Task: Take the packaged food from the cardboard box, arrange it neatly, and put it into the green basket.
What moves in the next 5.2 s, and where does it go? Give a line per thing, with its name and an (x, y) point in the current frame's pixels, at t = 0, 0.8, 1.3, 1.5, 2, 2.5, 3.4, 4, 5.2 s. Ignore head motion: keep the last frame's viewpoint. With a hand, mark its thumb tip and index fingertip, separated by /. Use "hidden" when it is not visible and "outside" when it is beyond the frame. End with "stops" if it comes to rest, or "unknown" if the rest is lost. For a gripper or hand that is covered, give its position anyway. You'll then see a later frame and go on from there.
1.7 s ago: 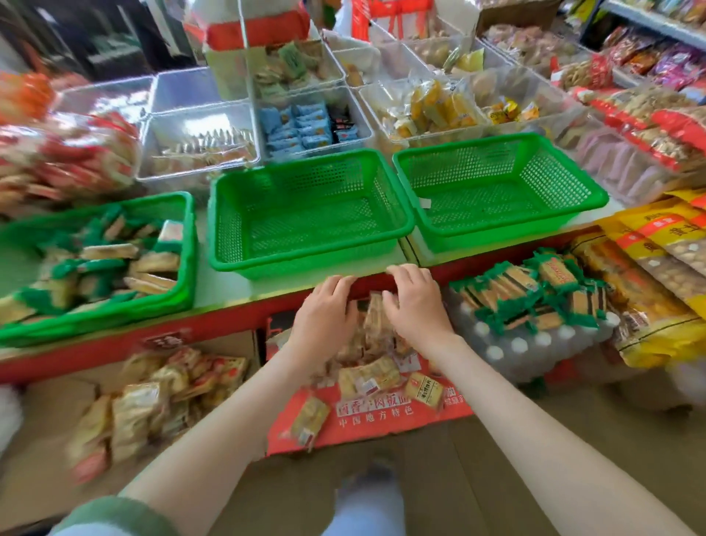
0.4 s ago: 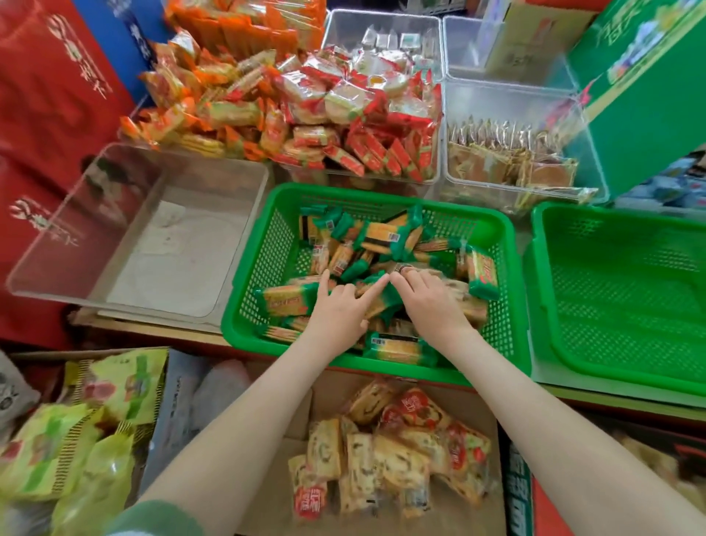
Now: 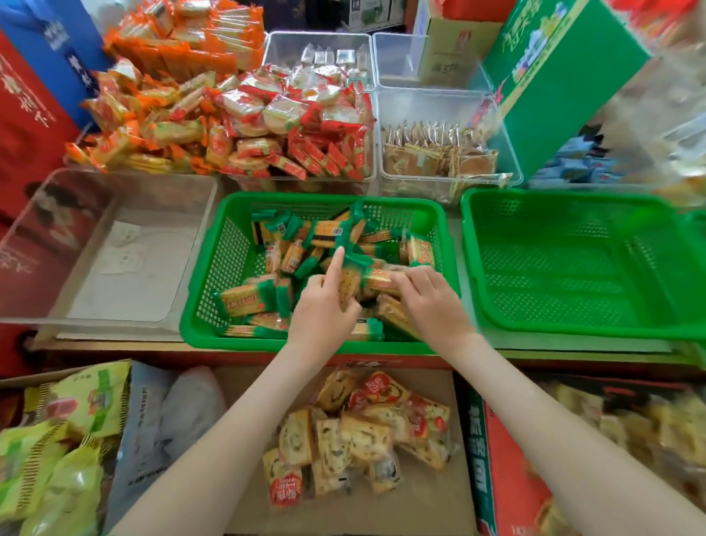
green-ended cracker packet: (350, 281) outside outside outside outside outside hidden hidden hidden
green-ended cracker packet: (383, 281) outside outside outside outside outside hidden hidden hidden
green-ended cracker packet: (247, 298) (247, 298) (247, 298) (247, 298) (247, 298) (247, 298) (247, 298) (235, 288) (480, 378)
green-ended cracker packet: hidden hidden hidden hidden hidden hidden (332, 305) (284, 292) (560, 393)
left hand: (354, 295)/(337, 241) outside outside outside outside outside (305, 375)/(295, 355) (247, 304)/(262, 268) (476, 408)/(482, 337)
right hand: (411, 296)/(400, 273) outside outside outside outside outside (384, 325)/(371, 292) (279, 295)/(265, 261) (533, 409)/(570, 368)

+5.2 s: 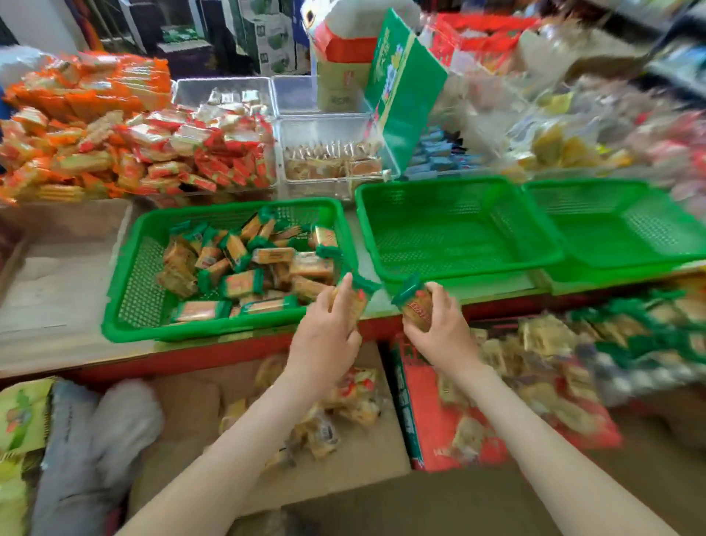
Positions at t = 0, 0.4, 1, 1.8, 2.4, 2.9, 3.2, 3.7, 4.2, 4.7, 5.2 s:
green-ended cracker packet: (353, 301) (631, 355) (692, 301) (655, 306) (655, 306) hidden hidden hidden hidden hidden hidden
green-ended cracker packet: (418, 305) (693, 374) outside (687, 305) (687, 305) hidden hidden hidden hidden hidden hidden
green-ended cracker packet: hidden hidden hidden hidden hidden (237, 283) (237, 283) (237, 283) (237, 283) (201, 296) (156, 304)
green-ended cracker packet: hidden hidden hidden hidden hidden hidden hidden (250, 307) (236, 296) (220, 285) (204, 298)
left hand: (355, 325)/(347, 268) (621, 382)/(607, 315) (687, 315)/(670, 278) (665, 333)/(647, 301) (581, 382)/(557, 356) (356, 386)/(341, 358) (210, 362)/(205, 338) (193, 317)/(195, 294) (197, 305)/(197, 278) (173, 315)/(151, 295) (139, 319)/(104, 309)
right hand: (403, 323)/(425, 288) (677, 382)/outside outside (691, 317)/(688, 290) (588, 357)/(575, 334) (405, 344)/(390, 316) (291, 300)/(276, 273) (258, 302)/(241, 291) (238, 299)/(226, 270) (203, 277)/(208, 259) (189, 311)/(184, 297)

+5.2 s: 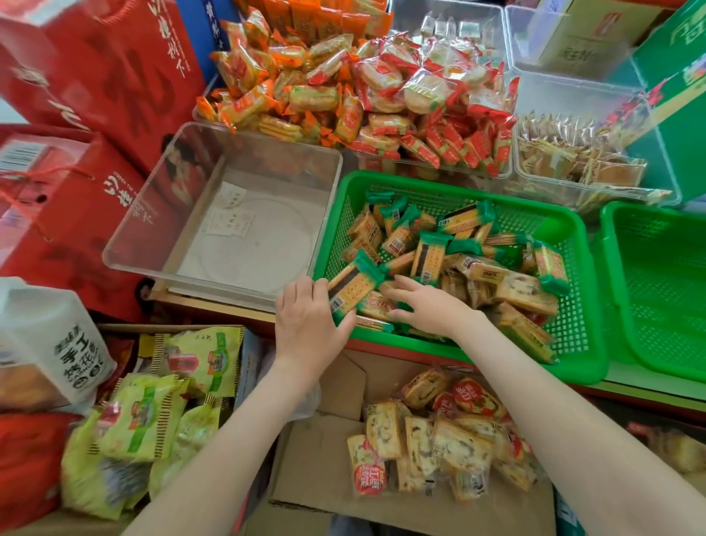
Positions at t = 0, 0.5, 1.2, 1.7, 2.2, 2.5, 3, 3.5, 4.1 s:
green-ended cracker packet: (352, 287) (392, 301) outside outside outside outside outside hidden hidden
green-ended cracker packet: (399, 296) (451, 292) outside outside outside outside outside hidden hidden
clear-wrapped raisin pastry: hidden hidden hidden hidden hidden hidden hidden outside (559, 327)
left hand: (349, 313)/(320, 291) (399, 337)/(363, 310) outside outside outside outside outside outside (461, 429)/(442, 380)
right hand: (386, 310)/(377, 287) (462, 341)/(449, 327) outside outside outside outside outside outside (532, 338)/(528, 304)

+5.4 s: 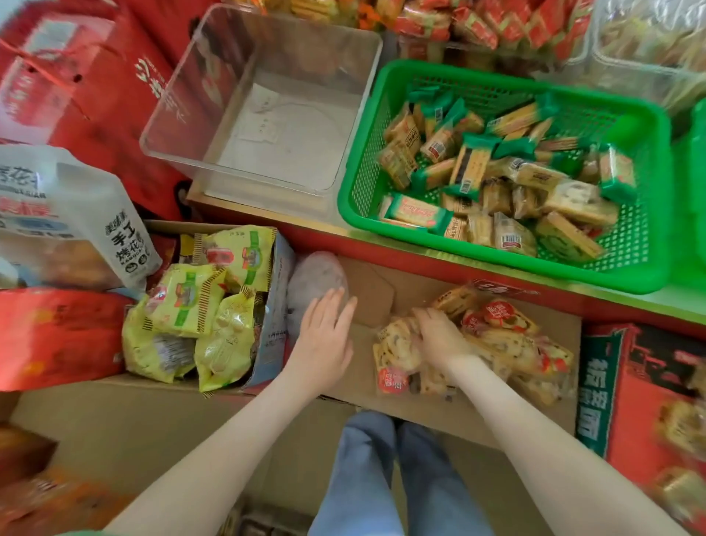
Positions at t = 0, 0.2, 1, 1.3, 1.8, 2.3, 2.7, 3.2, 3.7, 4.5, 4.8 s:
clear-wrapped raisin pastry: (404, 344) (381, 324) stops
red-label date pastry packet: (569, 239) (569, 239) (561, 236) (561, 233) (556, 225) (426, 311) (413, 331) stops
clear-wrapped brown biscuit packet: (514, 235) (514, 235) (514, 235) (514, 235) (514, 235) (514, 235) (514, 235) (511, 233) (550, 223) (650, 240) outside
clear-wrapped brown biscuit packet: (480, 229) (480, 229) (480, 229) (480, 229) (480, 229) (480, 229) (480, 229) (480, 229) (480, 229) (510, 225) (611, 228)
left hand: (341, 345)/(349, 303) (395, 311)/(401, 261) (488, 235)/(481, 193) (481, 239)/(474, 200) (468, 240)/(460, 202) (387, 258)/(407, 217) (404, 245)/(398, 206) (438, 219)/(423, 196) (459, 210)/(452, 182) (497, 225)/(533, 231) (571, 257)/(624, 240)
right hand: (415, 329)/(411, 305) (427, 308)/(416, 284) (568, 224)/(564, 226) (564, 237)/(560, 200) (562, 229)/(548, 205) (435, 326)/(415, 317) (427, 330)/(418, 308) (516, 251)/(496, 198) (562, 241)/(536, 206) (639, 260)/(627, 224) outside

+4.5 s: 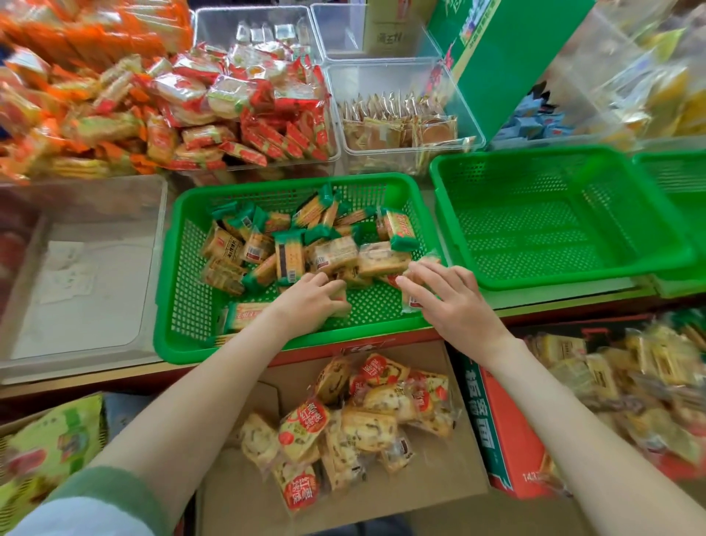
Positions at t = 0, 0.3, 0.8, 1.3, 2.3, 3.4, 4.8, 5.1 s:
clear-wrapped brown biscuit packet: (417, 287) (503, 290) (704, 362) outside outside stops
clear-wrapped brown biscuit packet: (336, 298) (392, 283) (569, 349) (570, 351) hidden hidden hidden hidden
clear-wrapped brown biscuit packet: (334, 254) (334, 254) (334, 254) (334, 254) (334, 254) (427, 275) (583, 333) (585, 320)
left hand: (324, 303)/(357, 296) (379, 317)/(406, 290) (586, 391)/(600, 355) (583, 389)/(585, 352) (451, 309)/(433, 278) (399, 323)/(395, 277) (588, 383)/(598, 342) (577, 383)/(581, 346)
right hand: (428, 298)/(404, 276) (492, 304)/(488, 266) (682, 356)/(705, 328) outside (518, 287)/(513, 250) (431, 301)/(443, 264) (621, 354)/(613, 336) (616, 365)/(601, 354)

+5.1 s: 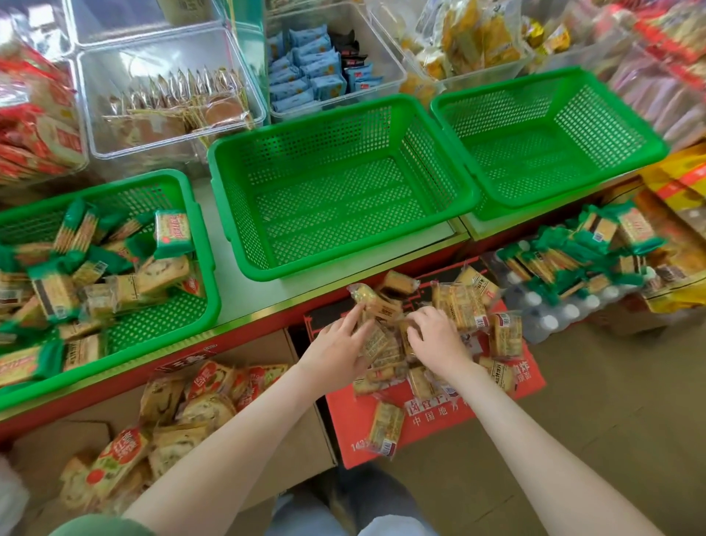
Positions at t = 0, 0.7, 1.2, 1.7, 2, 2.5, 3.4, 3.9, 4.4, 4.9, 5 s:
green-ended cracker packet: (55, 293) (55, 293) (55, 293) (50, 284) (28, 305) outside outside (28, 345) (55, 349) stops
clear-wrapped raisin pastry: (162, 274) (162, 274) (166, 262) (150, 279) (120, 315) (130, 404) (184, 389) stops
clear-wrapped brown biscuit packet: hidden hidden hidden hidden hidden (51, 311) (106, 296) (101, 294) (260, 309) (403, 325) (400, 324)
left hand: (369, 353)/(375, 313) (247, 304)/(251, 283) (73, 330)/(70, 294) (55, 303)/(42, 267) (35, 336)/(20, 300) (4, 404)/outside (1, 381)/outside (31, 363)/(9, 341) (167, 350)/(156, 317) (303, 380)/(307, 347) (294, 373)/(300, 342)
right hand: (412, 323)/(407, 314) (296, 273)/(286, 255) (160, 282)/(123, 250) (142, 293)/(127, 249) (106, 344)/(87, 288) (120, 434)/(79, 381) (126, 310)/(114, 267) (118, 310)/(119, 269) (263, 330)/(275, 286) (398, 330)/(416, 297) (390, 322)/(402, 289)

